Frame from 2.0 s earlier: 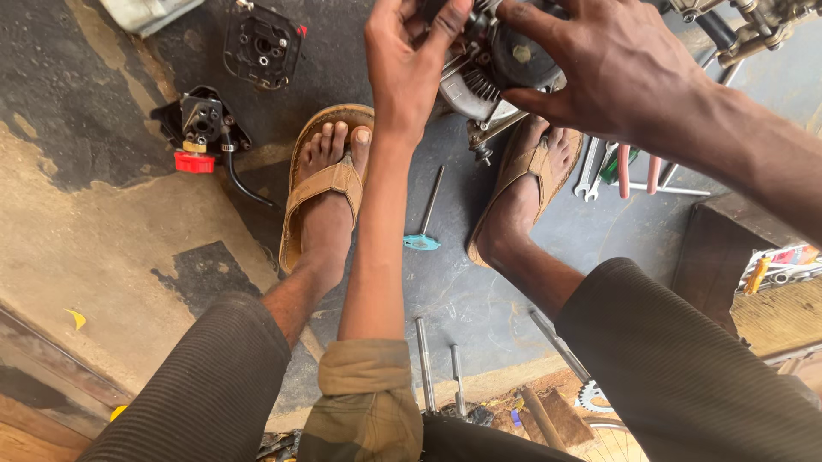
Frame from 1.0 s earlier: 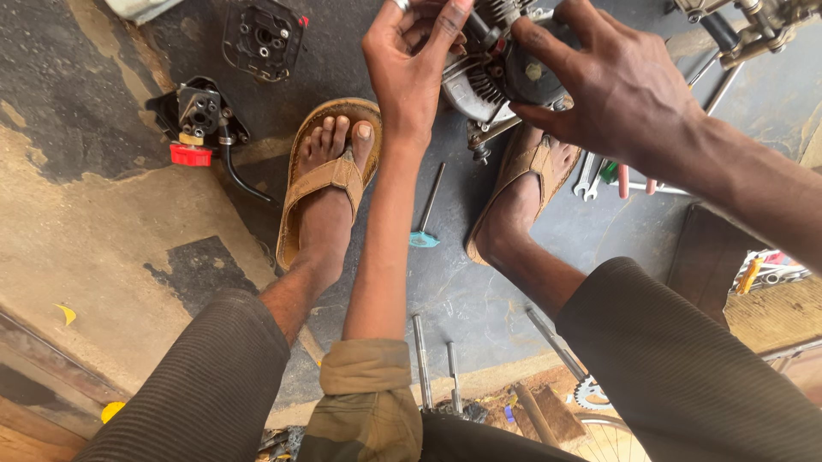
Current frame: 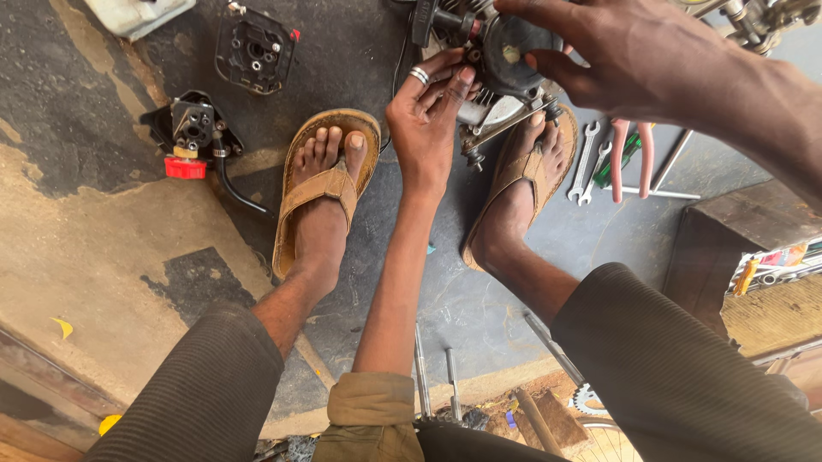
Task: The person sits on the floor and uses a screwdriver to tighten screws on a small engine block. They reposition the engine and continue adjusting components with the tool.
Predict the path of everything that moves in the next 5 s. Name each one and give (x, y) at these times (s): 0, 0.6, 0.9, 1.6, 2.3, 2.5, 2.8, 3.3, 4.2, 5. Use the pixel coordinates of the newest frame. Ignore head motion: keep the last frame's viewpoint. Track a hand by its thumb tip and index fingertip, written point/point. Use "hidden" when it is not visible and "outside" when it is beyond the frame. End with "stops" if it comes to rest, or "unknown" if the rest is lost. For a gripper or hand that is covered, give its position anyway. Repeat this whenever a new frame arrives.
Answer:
small engine with round black starter cover: (495, 58) (506, 54) (492, 55) (487, 41) stops
teal T-handle screwdriver: (430, 248) (430, 248) (430, 248) (430, 248) (430, 248) (429, 196) (446, 104) outside outside (536, 19)
left hand: (469, 75)/(462, 53) (473, 74)/(464, 52) (466, 65)/(463, 49) (468, 64)/(466, 43) (457, 67)/(455, 34) (447, 75)/(448, 51) (451, 118)/(472, 86) (524, 47)/(549, 12) (502, 31)/(513, 10) (487, 46)/(498, 18)
right hand: (536, 64)/(510, 10) (534, 69)/outside (513, 193)/(492, 174) (550, 215)/(512, 200) (444, 231)/(421, 225) (446, 241)/(398, 222) (515, 162)/(469, 113) outside outside (571, 24)/(560, 15)

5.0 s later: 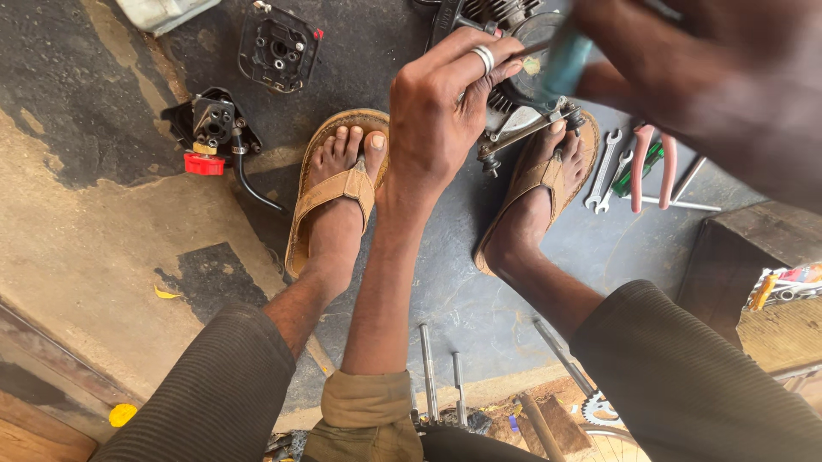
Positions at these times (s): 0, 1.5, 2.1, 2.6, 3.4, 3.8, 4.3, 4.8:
teal T-handle screwdriver: (559, 54) (490, 72) (530, 34) (536, 47) (542, 74) (536, 69) (525, 68) (521, 43)
left hand: (505, 65)/(517, 39) (490, 77)/(503, 60) (506, 72)/(512, 52) (494, 77)/(503, 53) (494, 77)/(506, 47) (491, 80)/(502, 49) (490, 80)/(498, 58) (500, 76)/(502, 53)
right hand: (589, 52)/(579, 43) (576, 116)/(587, 78) (576, 130)/(556, 67) (532, 88)/(543, 55) (562, 98)/(564, 36) (537, 83)/(534, 40) (562, 100)/(582, 49) (561, 89)/(542, 44)

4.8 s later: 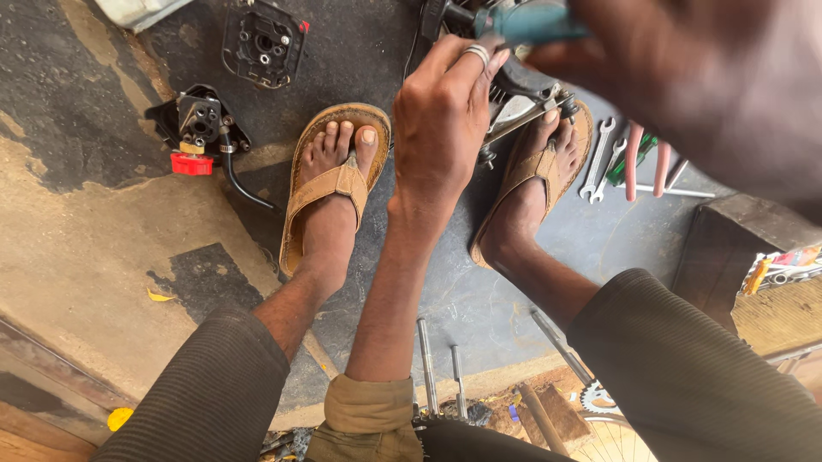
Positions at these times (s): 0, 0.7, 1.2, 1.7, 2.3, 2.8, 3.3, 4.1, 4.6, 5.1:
small engine with round black starter cover: (511, 67) (511, 67) (511, 67) (504, 48) (506, 47) (503, 46) (504, 48) (506, 50) (525, 46) (567, 66)
teal T-handle screwdriver: (520, 26) (528, 43) (547, 8) outside (568, 13) (583, 6) (570, 10) (550, 30) (548, 17) (726, 39)
left hand: (498, 61)/(499, 36) (494, 68)/(501, 43) (554, 65)/(499, 14) (542, 65)/(489, 37) (545, 67)/(491, 26) (543, 65)/(488, 30) (544, 67)/(489, 32) (537, 72)/(486, 35) (542, 73)/(494, 35) (559, 103)/(519, 68)
right hand: (563, 74)/(542, 25) (585, 53)/(559, 2) (556, 32)/outside (463, 150)/(467, 119) (464, 157)/(468, 126) (468, 157)/(473, 125) (469, 158)/(472, 124) (474, 158)/(476, 123) (477, 143)/(475, 99) (658, 86)/outside

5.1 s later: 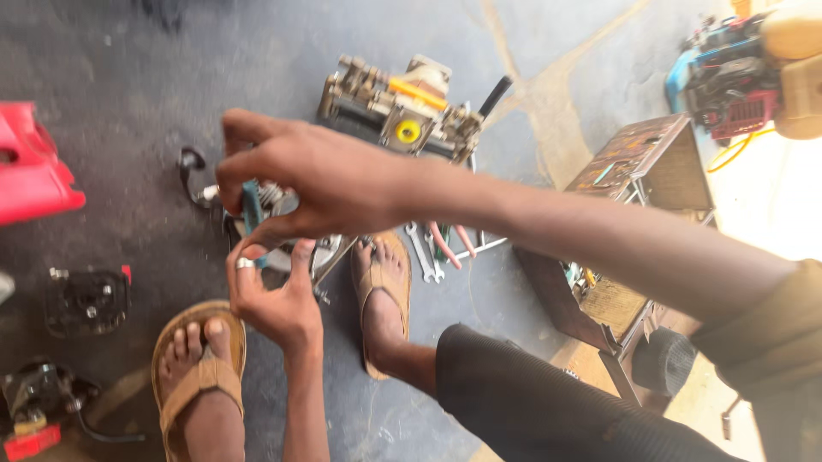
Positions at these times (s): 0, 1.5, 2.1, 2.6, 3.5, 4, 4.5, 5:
small engine with round black starter cover: (280, 228) (308, 283) (298, 284) (292, 269) (260, 257) (261, 254) (255, 252) (255, 250)
teal T-handle screwdriver: (253, 216) (217, 263) hidden hidden hidden (235, 210) (252, 234) (236, 243)
left hand: (307, 243)/(265, 239) (301, 254)/(259, 247) (298, 255)/(256, 249) (296, 258)/(248, 245) (292, 258)/(250, 248) (293, 253)/(248, 247) stops
right hand: (239, 247)/(220, 198) (201, 302)/(204, 260) (202, 268)/(175, 232) (193, 258)/(178, 226) (209, 249)/(183, 210) (236, 225)/(215, 193) (236, 251)/(216, 218) (226, 242)/(223, 212)

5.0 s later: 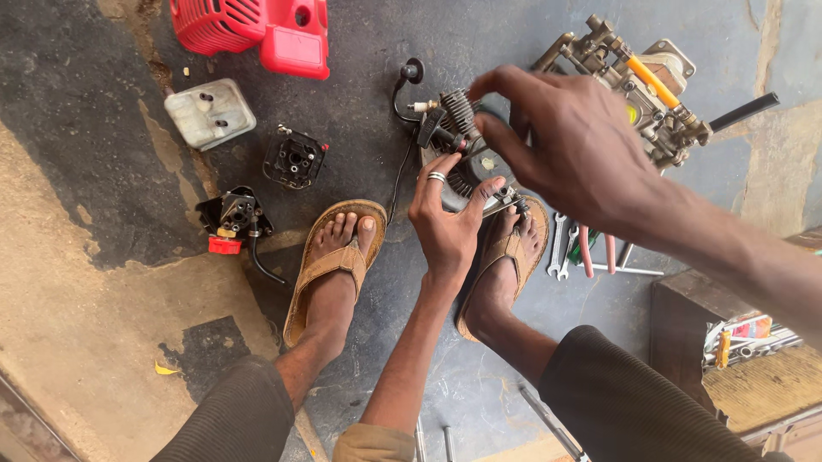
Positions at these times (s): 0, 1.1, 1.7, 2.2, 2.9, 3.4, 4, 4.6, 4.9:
teal T-handle screwdriver: (480, 149) (489, 134) (500, 147) (487, 137) (494, 141) (496, 123) (477, 121) (492, 118) (482, 110)
right hand: (478, 143)/(483, 114) (506, 150)/(480, 109) (492, 147)/(471, 112) (486, 178)/(459, 115) (487, 147)/(480, 110) (484, 152)/(484, 97) (508, 132)/(508, 100) (491, 130)/(548, 135) (482, 115)/(473, 87)

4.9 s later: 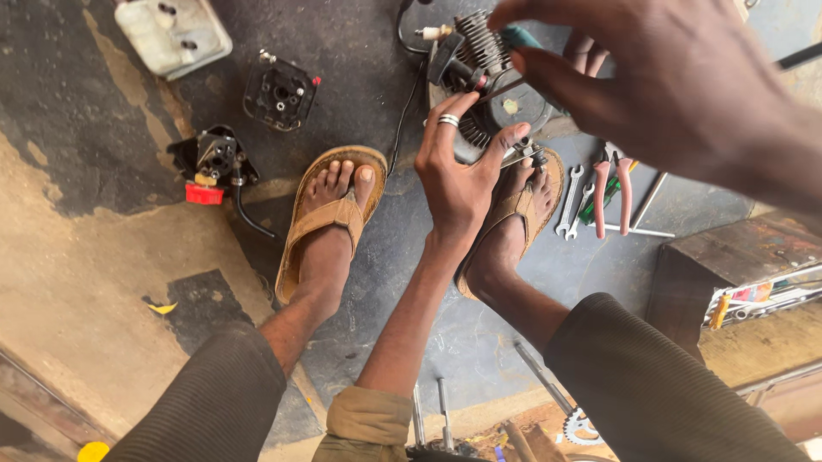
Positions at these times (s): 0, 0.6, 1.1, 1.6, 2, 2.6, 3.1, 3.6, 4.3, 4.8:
small engine with round black starter cover: (491, 105) (497, 105) (481, 148) (481, 129) (507, 126) (490, 116) (487, 115) (486, 131) (487, 125) (487, 106)
teal T-handle screwdriver: (520, 54) hidden hidden hidden (560, 75) hidden hidden hidden (548, 121) (546, 166)
left hand: (524, 128)/(477, 94) (530, 132)/(493, 95) (499, 142)/(463, 111) (481, 124)/(463, 101) (542, 161)/(530, 79) (531, 156)/(507, 86) (531, 146)/(496, 88) (530, 152)/(502, 96) (521, 167)/(522, 103) (508, 161)/(529, 111)
right hand: (521, 61)/(510, 23) (518, 66)/(513, 32) (475, 75)/(439, 36) (472, 27)/outside (522, 119)/(545, 4) (541, 108)/(573, 100) (529, 87)/(559, 87) (507, 84)/(517, 58) (537, 139)/(552, 137) (551, 156)/(538, 167)

